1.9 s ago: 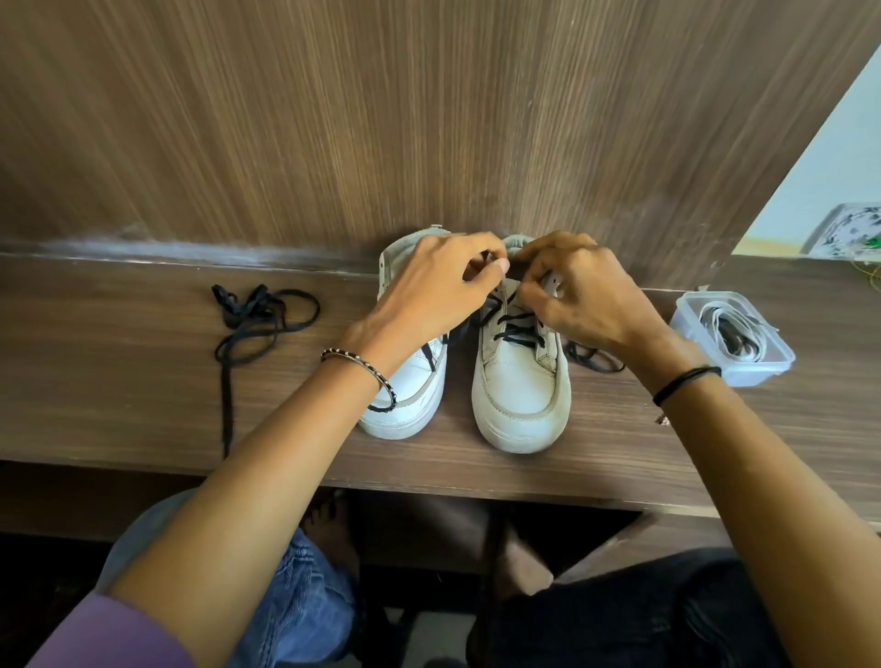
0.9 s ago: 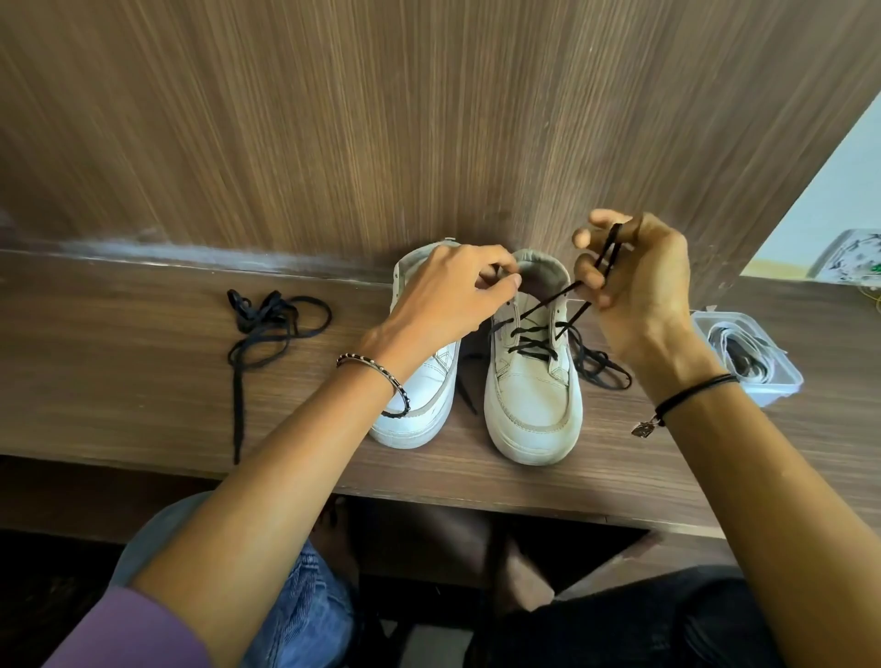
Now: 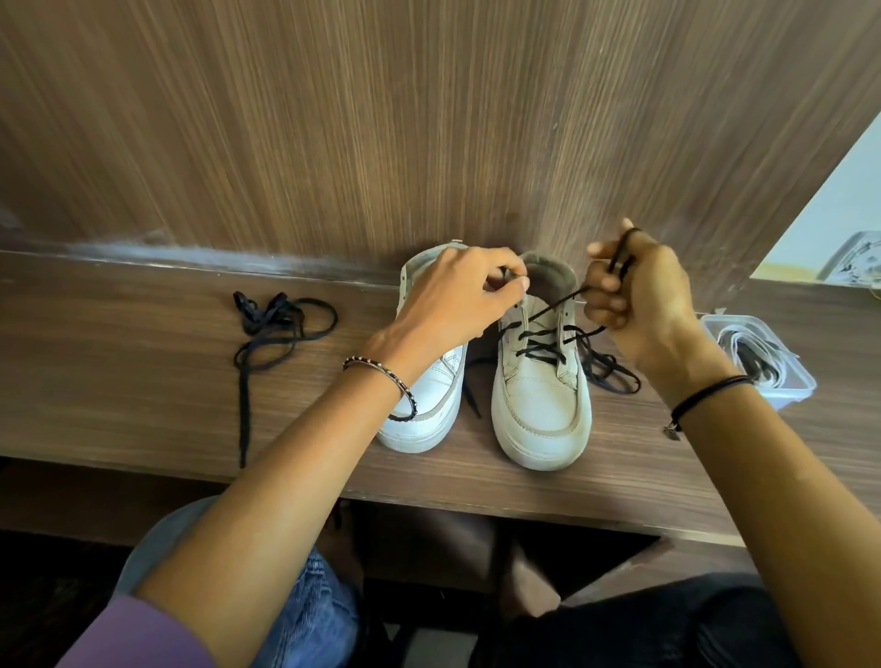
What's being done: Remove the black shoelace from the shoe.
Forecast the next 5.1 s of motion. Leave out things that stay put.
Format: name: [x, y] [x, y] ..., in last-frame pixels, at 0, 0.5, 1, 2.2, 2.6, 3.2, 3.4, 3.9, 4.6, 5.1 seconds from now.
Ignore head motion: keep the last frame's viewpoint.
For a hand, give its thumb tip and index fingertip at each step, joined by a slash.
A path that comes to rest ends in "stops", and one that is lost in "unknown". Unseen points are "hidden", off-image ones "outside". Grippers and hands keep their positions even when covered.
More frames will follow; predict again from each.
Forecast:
black shoelace: [574, 324] [548, 338] [565, 333] [588, 327] [585, 341] [581, 342] [580, 350] [580, 350] [582, 348] [586, 345]
left hand: [520, 277]/[525, 281] [520, 277]/[527, 274] [524, 278]/[526, 274] [545, 321]/[549, 328] [552, 327]/[547, 330] [543, 292]/[522, 321] [553, 302]/[532, 325] [546, 295]/[531, 317] [549, 293]/[543, 309] [553, 327]/[548, 313]
right hand: [618, 232]/[588, 256] [550, 303]/[537, 304] [567, 257]/[557, 266] [602, 245]/[602, 282] [593, 228]/[585, 270] [565, 262]/[575, 288] [560, 252]/[583, 290] [551, 333]/[571, 297] [564, 271]/[579, 282] [569, 272]/[581, 282]

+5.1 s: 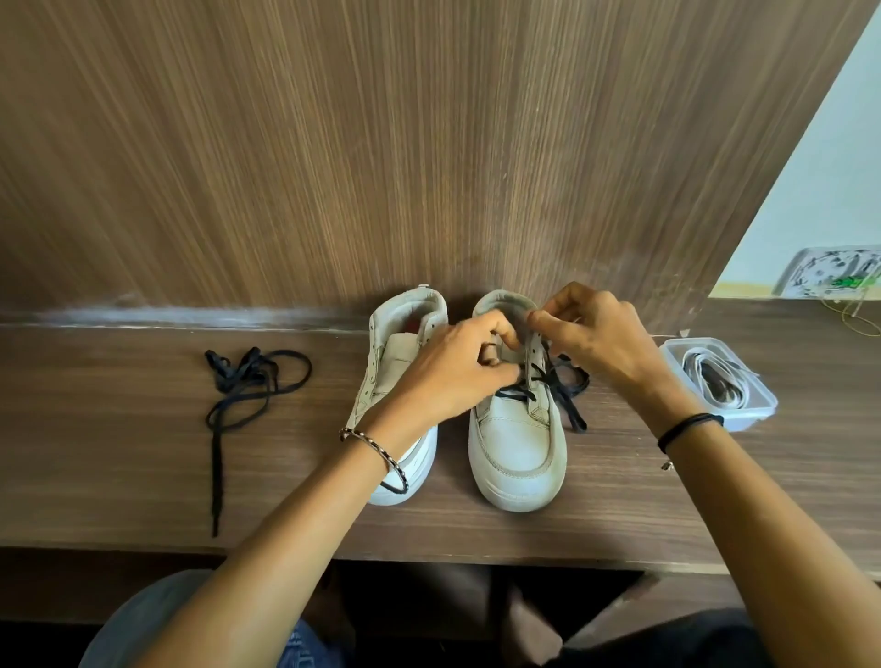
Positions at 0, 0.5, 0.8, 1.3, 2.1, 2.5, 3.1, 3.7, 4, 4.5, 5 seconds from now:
black shoelace: [551, 383] [524, 384] [521, 367] [537, 379] [527, 378] [530, 378] [512, 390] [505, 383] [540, 357] [539, 362] [507, 370]
left hand: [520, 365]/[515, 351] [500, 305]/[505, 313] [467, 274]/[471, 285] [514, 357]/[511, 359] [519, 348]/[513, 353] [508, 356]/[486, 378] [473, 316]/[458, 339] [492, 316]/[487, 323] [493, 316]/[489, 316] [491, 320]/[488, 323] [481, 330]/[489, 320]
right hand: [532, 310]/[545, 318] [531, 310]/[545, 319] [529, 311]/[544, 320] [531, 310]/[544, 318] [528, 311]/[542, 319] [528, 312]/[541, 319] [506, 375]/[502, 379] [508, 359]/[504, 355] [570, 273]/[553, 289] [552, 297]/[531, 286] [499, 377]/[483, 351]

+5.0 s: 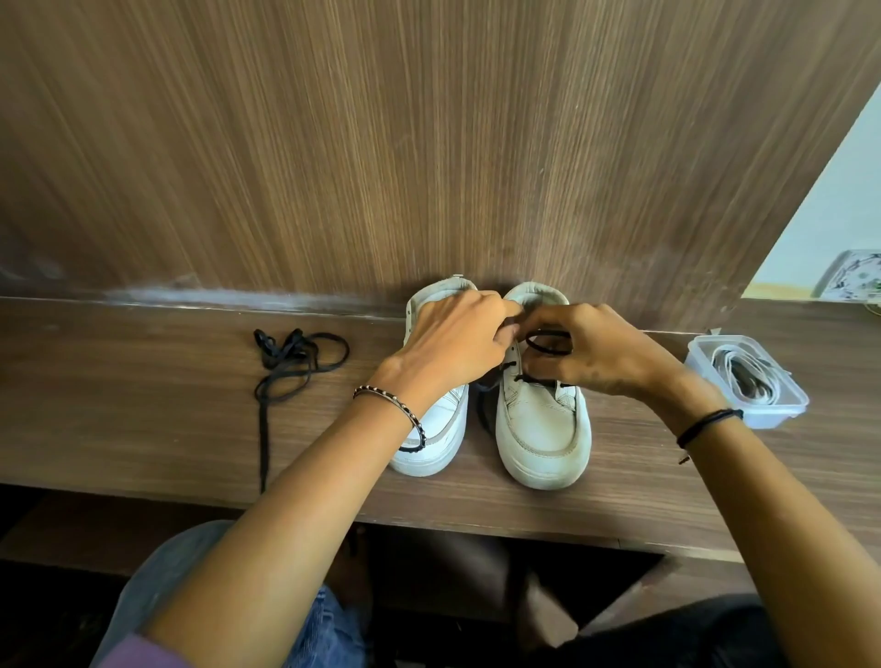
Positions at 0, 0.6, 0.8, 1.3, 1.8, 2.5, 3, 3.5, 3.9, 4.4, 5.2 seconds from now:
black shoelace: [537, 355] [576, 347] [577, 345] [534, 352] [599, 333] [599, 383] [591, 393] [592, 395] [586, 384] [590, 390] [555, 369]
left hand: [513, 317]/[520, 309] [508, 317]/[512, 325] [514, 318]/[516, 318] [507, 317]/[517, 323] [512, 315]/[518, 320] [559, 365]/[552, 362] [521, 334]/[509, 341] [538, 362]/[534, 360] [505, 289]/[517, 294] [544, 365]/[543, 360] [493, 269]/[500, 277]
right hand: [528, 363]/[513, 338] [627, 272]/[622, 253] [586, 279]/[565, 279] [524, 365]/[533, 348] [604, 255]/[612, 265] [615, 234]/[579, 316] [549, 312]/[575, 319] [545, 309]/[575, 335] [543, 308]/[574, 335] [548, 310]/[576, 339] [550, 310]/[575, 333]

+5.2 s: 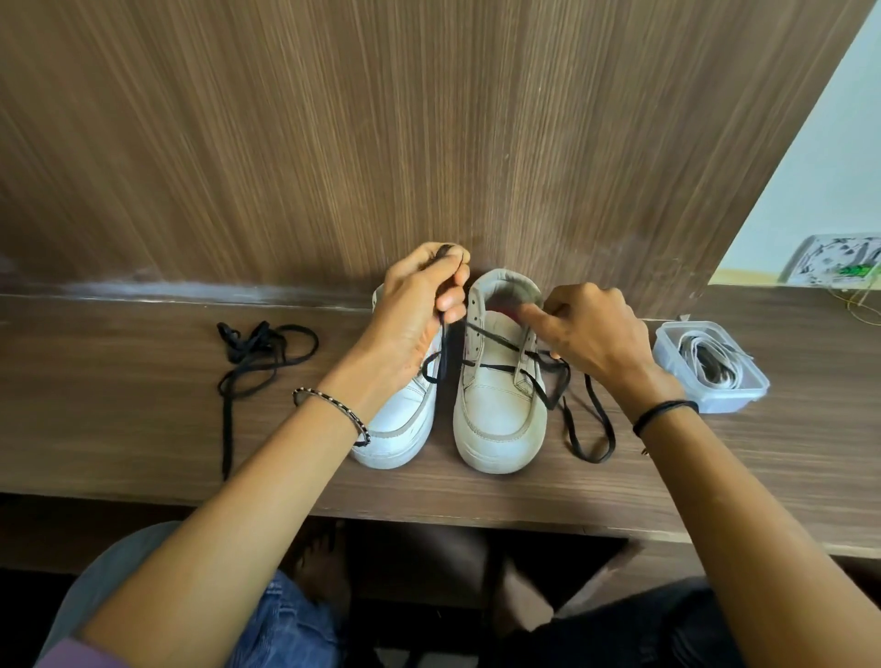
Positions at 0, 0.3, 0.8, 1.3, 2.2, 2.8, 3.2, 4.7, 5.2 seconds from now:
black shoelace: [520, 358] [546, 372] [531, 365] [496, 369] [505, 360] [524, 341] [524, 347] [517, 358] [519, 359]
left hand: [457, 257]/[463, 266] [514, 357]/[510, 354] [479, 305]/[495, 325] [467, 302]/[474, 314] [489, 311]/[483, 277] [491, 312]/[483, 278] [493, 312]/[485, 277] [486, 309]/[484, 276] [495, 319]/[486, 277]
right hand: [517, 298]/[544, 321] [518, 299]/[543, 321] [516, 299]/[544, 322] [512, 303]/[545, 311] [503, 313]/[508, 312] [606, 214]/[538, 247] [541, 257]/[507, 276] [490, 316]/[504, 334] [479, 374]/[481, 349]

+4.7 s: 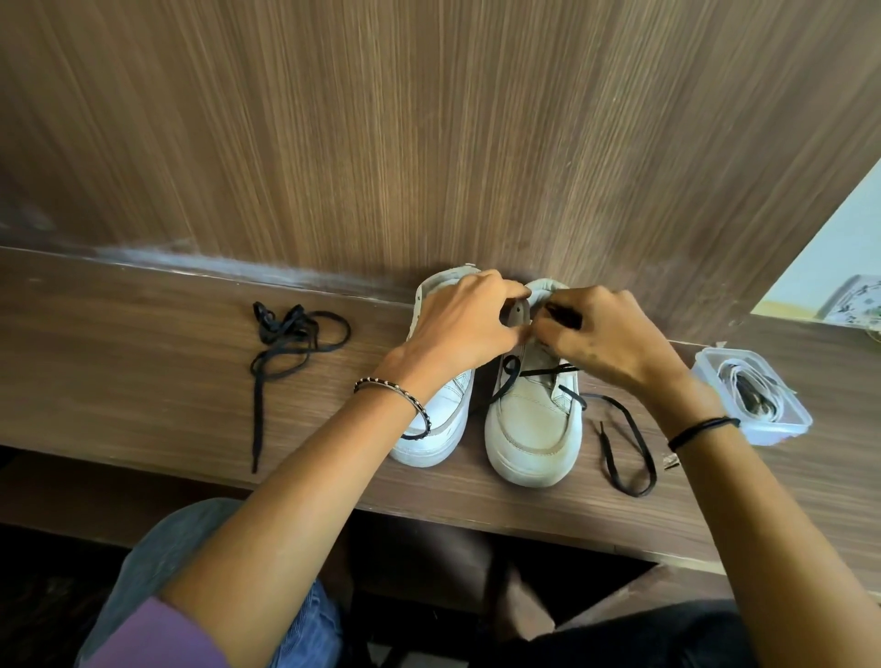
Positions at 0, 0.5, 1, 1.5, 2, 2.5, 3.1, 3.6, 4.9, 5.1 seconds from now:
black shoelace: [562, 369] [565, 371] [575, 371] [617, 325] [598, 350] [559, 334] [566, 390] [545, 339] [532, 313] [491, 314]
left hand: [532, 316]/[531, 282] [542, 327]/[533, 283] [525, 346]/[531, 286] [532, 347]/[538, 288] [569, 374]/[555, 361] [480, 232]/[489, 246] [510, 310]/[462, 331] [494, 253]/[487, 284] [501, 291]/[507, 315] [471, 255]/[483, 288]
right hand: [538, 324]/[550, 343] [522, 381]/[528, 357] [534, 333]/[544, 344] [621, 242]/[618, 260] [572, 273]/[568, 285] [583, 256]/[570, 324] [516, 333]/[537, 354] [532, 298]/[550, 327] [559, 252]/[543, 248] [524, 266]/[498, 262]

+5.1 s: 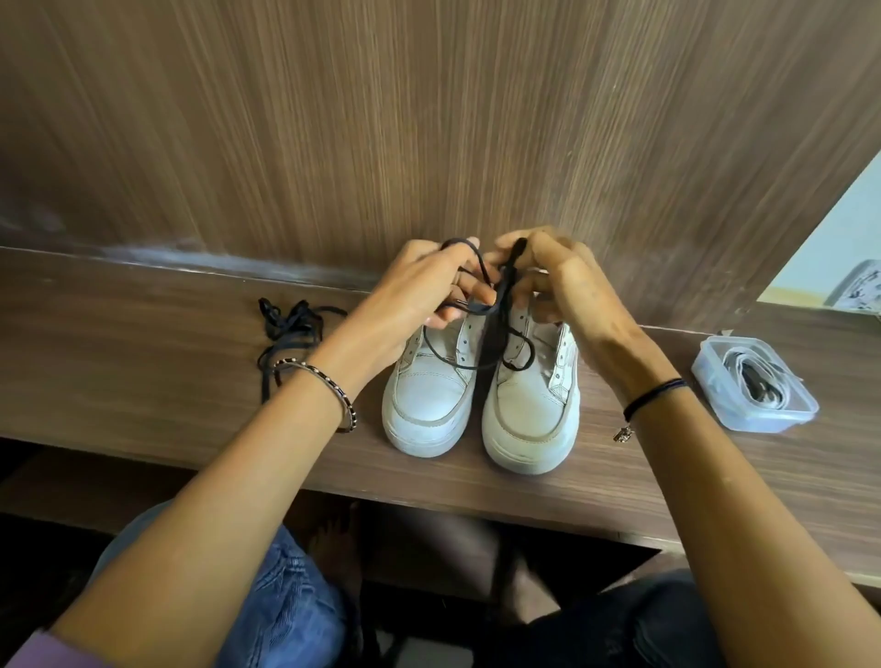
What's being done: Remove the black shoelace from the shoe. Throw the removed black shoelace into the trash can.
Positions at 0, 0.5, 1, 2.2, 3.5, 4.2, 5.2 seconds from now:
black shoelace: [493, 306] [430, 318] [335, 295] [311, 323] [314, 345] [555, 302] outside
black shoelace: [292, 331] [292, 331] [292, 331] [303, 353] [305, 370] [506, 337] outside
left hand: [472, 247]/[484, 280] [409, 216]/[424, 245] [315, 282]/[329, 262] [304, 366]/[311, 343] [289, 342]/[310, 350] [544, 276]/[507, 322] outside
right hand: [524, 257]/[499, 253] [412, 302]/[435, 294] [338, 275]/[340, 274] [290, 389]/[319, 305] [299, 383]/[321, 328] [527, 317]/[522, 298] outside

